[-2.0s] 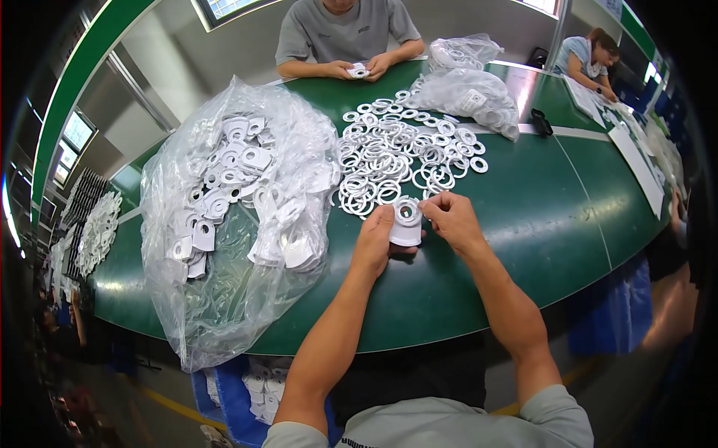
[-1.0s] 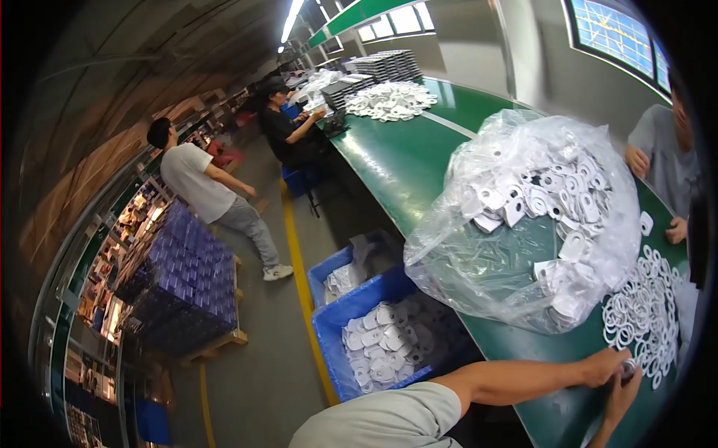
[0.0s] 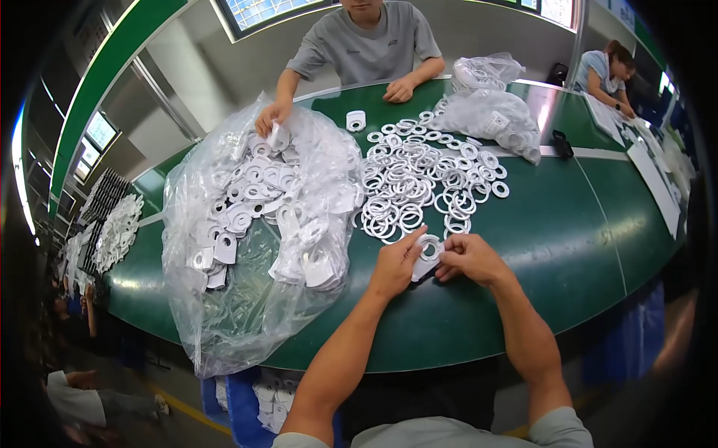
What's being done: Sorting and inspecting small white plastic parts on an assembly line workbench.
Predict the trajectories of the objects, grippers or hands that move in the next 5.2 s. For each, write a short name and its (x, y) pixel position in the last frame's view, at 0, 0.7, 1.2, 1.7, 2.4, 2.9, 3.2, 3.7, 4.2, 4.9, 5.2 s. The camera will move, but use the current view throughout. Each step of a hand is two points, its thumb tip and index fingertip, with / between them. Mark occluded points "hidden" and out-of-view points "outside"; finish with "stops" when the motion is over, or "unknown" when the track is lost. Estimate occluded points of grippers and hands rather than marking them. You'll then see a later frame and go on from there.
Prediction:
white plastic housing with round hole: (426, 258) (418, 262) (418, 261) (272, 423) hidden hidden hidden hidden hidden hidden hidden
white plastic housing with round hole: (356, 120) (356, 120) hidden hidden (466, 165) (429, 197) (319, 197) (286, 213) (347, 220) (361, 267) (391, 262)
white plastic housing with round hole: hidden hidden hidden hidden hidden hidden hidden hidden hidden (264, 397) (182, 392)
left hand: (421, 246)/(424, 228) (424, 255)/(423, 245) (417, 248)/(419, 249) (262, 411)/(269, 411) (268, 424)/(265, 421) (352, 227)/(356, 220) (308, 199)/(321, 191) (254, 223)/(264, 224) (288, 381)/(282, 372) (270, 403)/(265, 403) (203, 398)/(198, 389)
right hand: (440, 256)/(440, 257) (437, 251)/(432, 232) (428, 243)/(434, 245) (474, 214)/(465, 226) (477, 170)/(469, 167) (439, 181)/(430, 196) (343, 169)/(343, 177) (284, 215)/(274, 208) (345, 226)/(346, 210) (393, 243)/(395, 229) (428, 241)/(429, 230)

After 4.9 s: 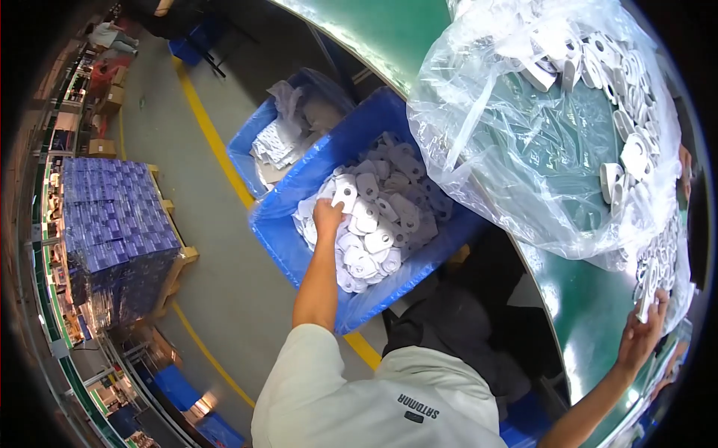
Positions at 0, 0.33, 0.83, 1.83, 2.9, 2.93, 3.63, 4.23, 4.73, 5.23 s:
white plastic housing with round hole: (647, 296) (643, 311) (654, 305) (625, 324) (643, 297) (641, 298) (640, 298) (636, 311) stops
white plastic housing with round hole: (344, 195) (361, 172) hidden hidden hidden hidden hidden hidden hidden hidden
white plastic split ring: hidden hidden hidden hidden (643, 286) (642, 286) (640, 288) (636, 301) stops
left hand: (338, 202)/(331, 197) (356, 194)/(351, 165) unknown
right hand: (655, 304)/(657, 292) (651, 323)/(653, 314) (651, 317)/(656, 313) (622, 336)/(627, 331) (641, 310)/(643, 306) (641, 310)/(643, 306) (637, 308)/(642, 304) (644, 314)/(647, 314) (642, 317)/(648, 311) (633, 322)/(641, 314)

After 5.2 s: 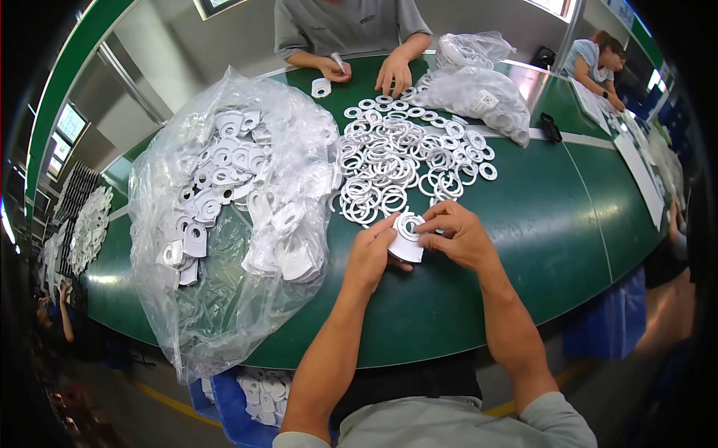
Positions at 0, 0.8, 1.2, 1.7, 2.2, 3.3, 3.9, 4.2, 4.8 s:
white plastic housing with round hole: (407, 237) (414, 242) (424, 243) (415, 230) (407, 229) (384, 214) (401, 219) (395, 219) (392, 222)
white plastic split ring: (412, 227) (420, 232) (428, 234) (416, 220) (427, 210) (456, 243) (456, 243) (456, 243) (456, 237)
small white plastic washer: hidden hidden hidden hidden hidden (448, 210) (400, 208) (394, 208) (391, 210)
left hand: (394, 230)/(404, 215) (406, 236)/(405, 218) (418, 239)/(415, 220) (406, 227)/(409, 216) (398, 219)/(403, 214) (369, 209)/(375, 204) (383, 211)/(395, 208) (384, 209)/(389, 210) (379, 207)/(387, 212)
right hand: (424, 241)/(419, 227) (432, 230)/(435, 222) (436, 230)/(446, 226) (421, 218)/(428, 212) (441, 195)/(436, 200) (451, 222)/(455, 213) (411, 222)/(408, 214) (440, 209)/(439, 200) (467, 225)/(474, 225)

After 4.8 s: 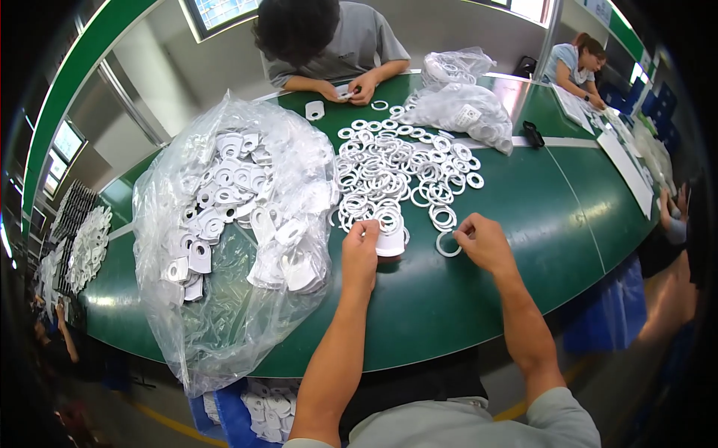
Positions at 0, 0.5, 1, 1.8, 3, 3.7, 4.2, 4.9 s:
white plastic housing with round hole: (388, 233) (388, 230) (378, 164) (362, 118) (360, 116) stops
white plastic split ring: (449, 243) (430, 212) (416, 140) (371, 100) (362, 106) (365, 101) stops
small white plastic washer: (387, 222) (388, 220) (376, 154) (362, 112) stops
left hand: (375, 220)/(383, 224) (370, 222)/(378, 223) (362, 160)/(374, 158) (350, 111)/(359, 114) (347, 110)/(358, 112) (350, 104)/(356, 106) (359, 97)/(361, 109) (346, 101)/(350, 107)
right hand: (459, 232)/(465, 231) (445, 204)/(439, 201) (423, 135)/(418, 136) (379, 99)/(378, 102) (371, 104)/(372, 106) (373, 106)/(371, 108) (372, 110)/(371, 112) (378, 98)/(378, 102)

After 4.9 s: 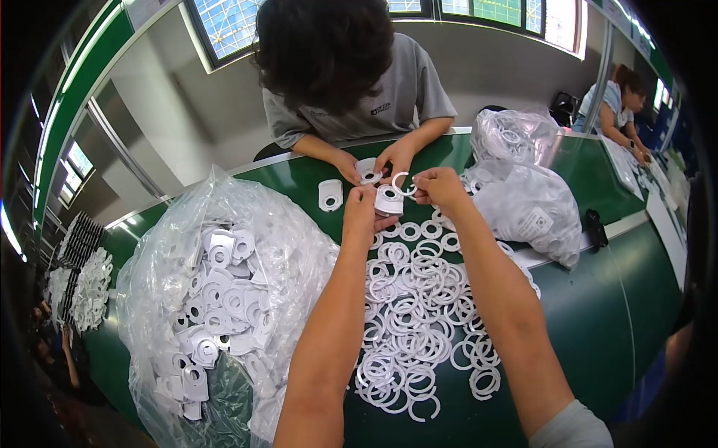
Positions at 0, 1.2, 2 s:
white plastic split ring: (404, 184) (396, 196) (392, 194)
left hand: (372, 184)/(378, 190) (381, 195)/(385, 195) (384, 199)/(383, 192)
right hand: (416, 177)/(415, 182) (406, 188)/(407, 189) (391, 208)/(399, 208)

